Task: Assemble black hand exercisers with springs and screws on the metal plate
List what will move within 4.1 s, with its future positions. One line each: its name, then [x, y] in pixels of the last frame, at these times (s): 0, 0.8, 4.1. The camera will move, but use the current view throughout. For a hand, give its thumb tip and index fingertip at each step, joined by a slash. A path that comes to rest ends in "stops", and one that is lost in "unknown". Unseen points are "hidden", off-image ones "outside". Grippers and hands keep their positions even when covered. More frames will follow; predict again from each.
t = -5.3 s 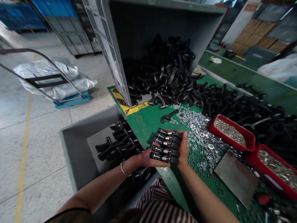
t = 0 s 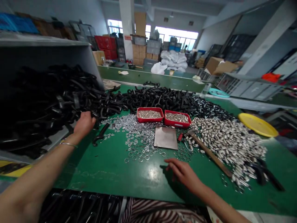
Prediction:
black exerciser handle: [92, 116] [130, 133] [179, 140]
left hand: [96, 119]/[95, 117] [131, 133]/[133, 131] unknown
right hand: [170, 163]/[164, 162] [187, 136]/[190, 137] [180, 127]/[178, 130]

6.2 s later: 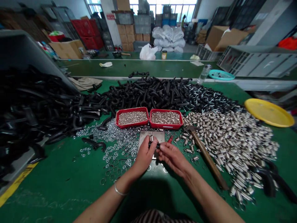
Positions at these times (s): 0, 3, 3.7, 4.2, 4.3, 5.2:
black exerciser handle: [154, 147] [151, 142] [152, 141] [153, 145] [153, 146] [152, 142]
wooden-handled hammer: [206, 156] [206, 156] [206, 156] [206, 156] [206, 156] [200, 145]
small steel spring: [151, 138] [147, 133] [150, 133] [158, 137] stops
left hand: [156, 140]/[157, 141] [153, 134]/[153, 135] [153, 134]/[154, 136] [160, 136]/[158, 135] [162, 126]/[161, 127] [153, 131]/[153, 131]
right hand: [161, 146]/[159, 147] [157, 137]/[152, 150] [154, 141]/[154, 148] [160, 153]/[158, 157] [161, 155]/[159, 160] [199, 146]/[198, 139]

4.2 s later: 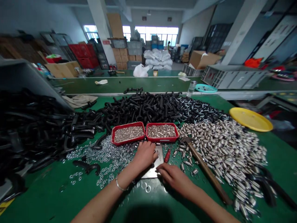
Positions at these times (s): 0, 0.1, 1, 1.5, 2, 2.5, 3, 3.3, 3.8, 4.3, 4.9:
black exerciser handle: [151, 162] [151, 163] [150, 159] [151, 160] [151, 160] [153, 156] [166, 177] [173, 175] [158, 177] [160, 174] [162, 169]
black hooked exerciser handle: [86, 167] [86, 167] [86, 167] [86, 167] [86, 167] [86, 167] [86, 167] [88, 168] [140, 168] [147, 164] [153, 162]
wooden-handled hammer: [205, 168] [205, 168] [197, 158] [199, 158] [178, 167] [175, 165] [184, 173] stops
small steel spring: [156, 152] [156, 155] [155, 154] [155, 154] [155, 155] [164, 158] [174, 161] [176, 156] [158, 155] stops
left hand: [158, 152]/[156, 150] [159, 141]/[158, 142] [151, 147]/[150, 147] [151, 152]/[149, 154] [155, 169]/[150, 145] [157, 163]/[144, 147] [90, 164]/[99, 158] [83, 170]/[86, 164] [146, 155]/[147, 157] [152, 151]/[155, 156] [152, 153]/[152, 150]
right hand: [159, 171]/[157, 175] [161, 173]/[158, 179] [196, 158]/[195, 152] [192, 154]/[190, 146] [173, 167]/[166, 153] [166, 159]/[162, 158] [169, 162]/[166, 161] [174, 158]/[172, 160] [156, 156]/[160, 162] [159, 152]/[161, 157] [156, 151]/[159, 157]

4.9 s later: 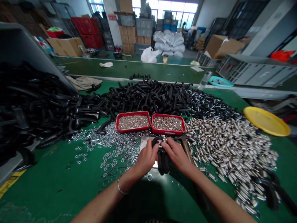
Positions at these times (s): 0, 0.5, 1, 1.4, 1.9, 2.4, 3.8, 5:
black exerciser handle: [166, 160] [164, 163] [152, 166] [152, 166] [152, 166] [151, 167] [158, 149] [160, 165]
black hooked exerciser handle: [158, 153] [156, 161] [153, 154] [153, 154] [153, 154] [157, 154] [161, 160] [166, 157]
wooden-handled hammer: [191, 164] [191, 164] [191, 164] [191, 164] [191, 164] [191, 164] [208, 174] [212, 161]
small steel spring: [161, 146] [162, 150] [163, 154] [163, 154] [163, 154] [163, 155] hidden [153, 150]
left hand: [157, 144]/[158, 141] [157, 152]/[155, 148] [156, 127]/[156, 128] [162, 122]/[161, 122] [158, 133]/[158, 132] [157, 152]/[156, 154] [160, 146]/[153, 141] [153, 155]/[148, 145]
right hand: [163, 143]/[165, 149] [158, 151]/[156, 152] [173, 125]/[173, 126] [168, 122]/[168, 122] [169, 122]/[168, 121] [173, 143]/[172, 143] [190, 152]/[191, 148] [179, 153]/[170, 148]

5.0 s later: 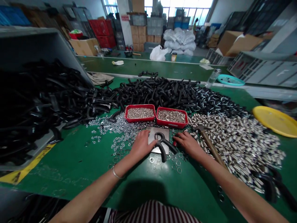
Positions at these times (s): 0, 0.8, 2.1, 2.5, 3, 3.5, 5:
black exerciser handle: [161, 150] [151, 147] stops
black hooked exerciser handle: [167, 143] [160, 144] [159, 143] [158, 141] [159, 143] stops
red-handled screwdriver: [175, 142] [167, 126] [164, 126] [163, 129] [167, 122] [174, 137] hidden
small steel spring: [156, 138] [154, 132] stops
left hand: [156, 140]/[152, 132] [154, 142]/[153, 135] [154, 146]/[152, 135] [154, 146]/[152, 135] [153, 145]/[153, 135] [131, 113]/[132, 113] [153, 139]/[155, 137]
right hand: [180, 142]/[172, 138] [163, 126]/[164, 127] [160, 127]/[162, 128] [156, 132]/[160, 131] [169, 119]/[166, 123] [171, 120]/[171, 122] [148, 110]/[147, 110]

